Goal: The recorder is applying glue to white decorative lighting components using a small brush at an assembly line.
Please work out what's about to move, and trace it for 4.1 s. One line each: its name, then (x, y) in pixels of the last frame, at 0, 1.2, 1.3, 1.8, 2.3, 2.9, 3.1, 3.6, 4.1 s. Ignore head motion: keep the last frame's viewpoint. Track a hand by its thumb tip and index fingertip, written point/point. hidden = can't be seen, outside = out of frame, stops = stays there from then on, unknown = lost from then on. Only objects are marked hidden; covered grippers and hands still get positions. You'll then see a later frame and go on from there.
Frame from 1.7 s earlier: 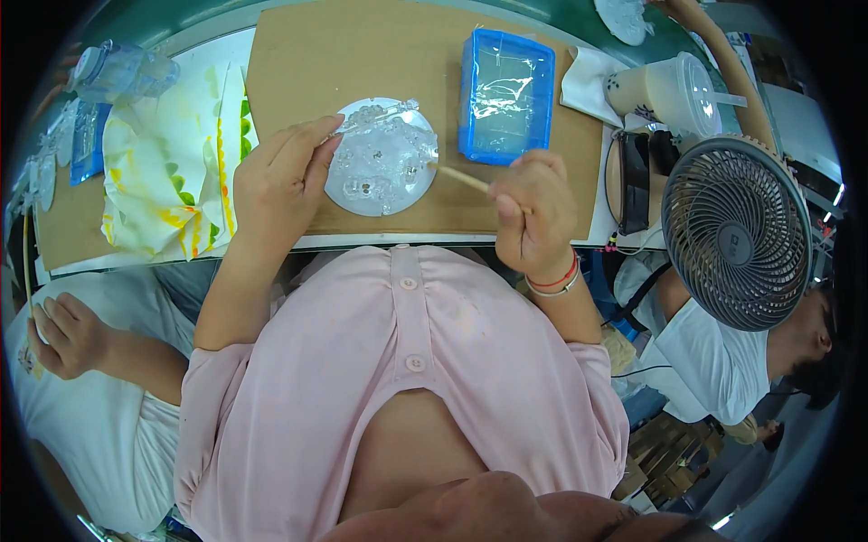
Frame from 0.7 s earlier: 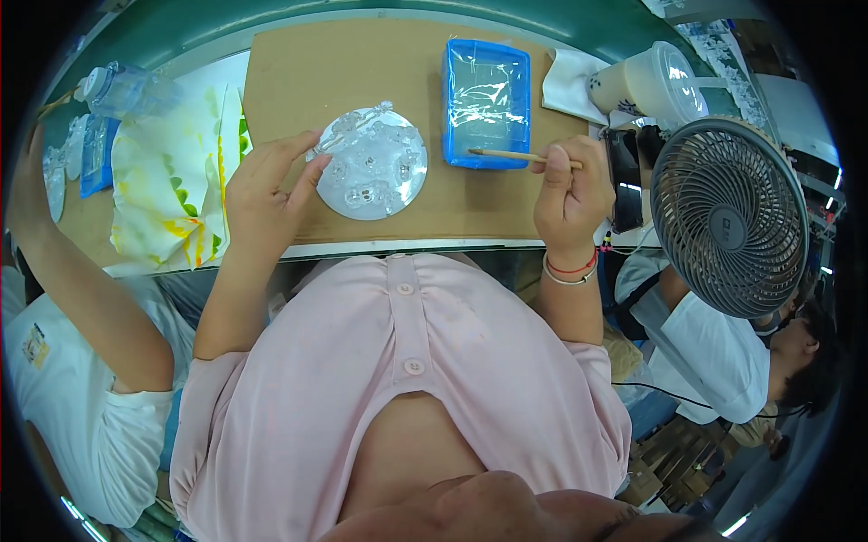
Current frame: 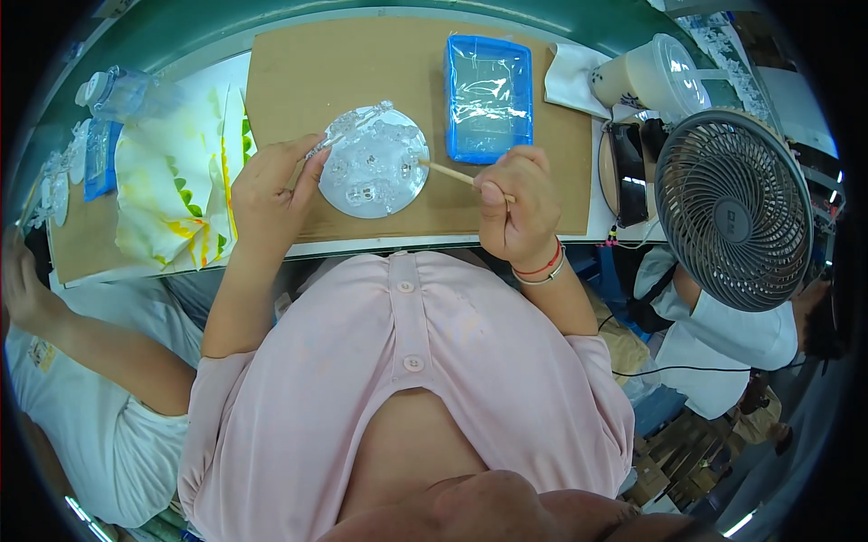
small wooden glue brush: (467, 179) (458, 208) (452, 225) (462, 188) (439, 227) (458, 200) (451, 225) (441, 223) (444, 221)
white round lighting component with clear ornaments: (373, 161) (369, 166) (367, 170) (364, 166) (359, 170) (359, 169) (357, 171) (359, 167) (355, 163)
left hand: (321, 154)/(317, 138) (323, 169)/(330, 112) (328, 189)/(357, 112) (331, 203)/(341, 124) (325, 207)/(335, 132) (359, 209)/(340, 147) (359, 211)/(330, 155) (358, 207)/(319, 158) (371, 195)/(323, 151)
right hand: (484, 179)/(485, 184) (487, 217)/(484, 218) (481, 226)/(478, 227) (490, 201)/(485, 200) (474, 232)/(469, 235) (484, 211)/(482, 211) (479, 233)/(475, 231) (466, 240)/(464, 235) (462, 232)/(463, 229)

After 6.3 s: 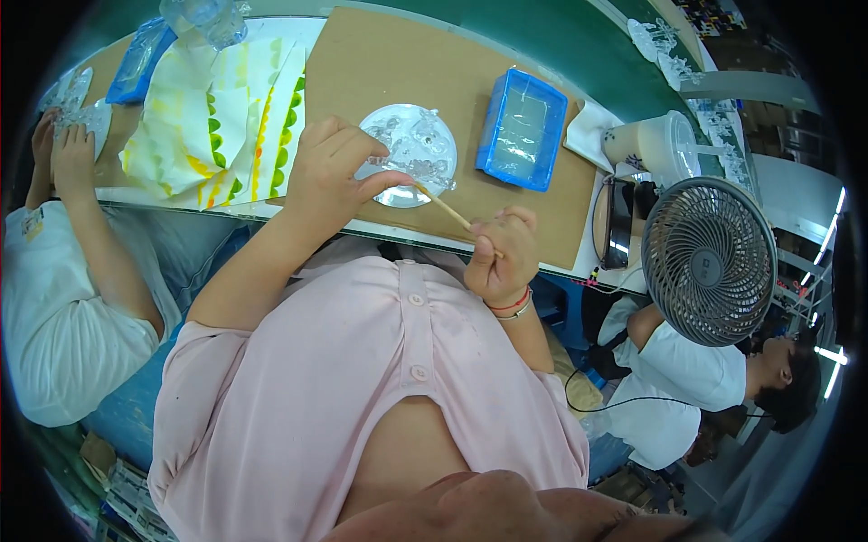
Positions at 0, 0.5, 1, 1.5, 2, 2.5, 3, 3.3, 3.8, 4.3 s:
small wooden glue brush: (456, 217) (478, 220) (453, 227) (520, 219) (555, 187) (509, 190) (501, 187) (497, 198) (483, 218) (500, 224)
white round lighting component with clear ornaments: (404, 154) (410, 157) (411, 157) (409, 157) (413, 151) (414, 153) (411, 152) (415, 153) (422, 155) (421, 157)
left hand: (403, 180)/(384, 154) (412, 183)/(404, 174) (391, 167)/(391, 144) (382, 166)/(388, 148) (400, 165)/(404, 157) (392, 170)/(398, 160) (393, 171)/(399, 157) (402, 173)/(408, 160) (412, 175)/(419, 164) (417, 180)/(423, 170)
right hand: (488, 232)/(483, 228) (503, 232)/(499, 231) (482, 238)/(479, 239) (553, 241)/(539, 235) (592, 194)/(581, 192) (540, 200)/(534, 202) (529, 181)/(524, 186) (525, 189)/(521, 196) (492, 224)/(490, 226) (516, 228)/(513, 231)

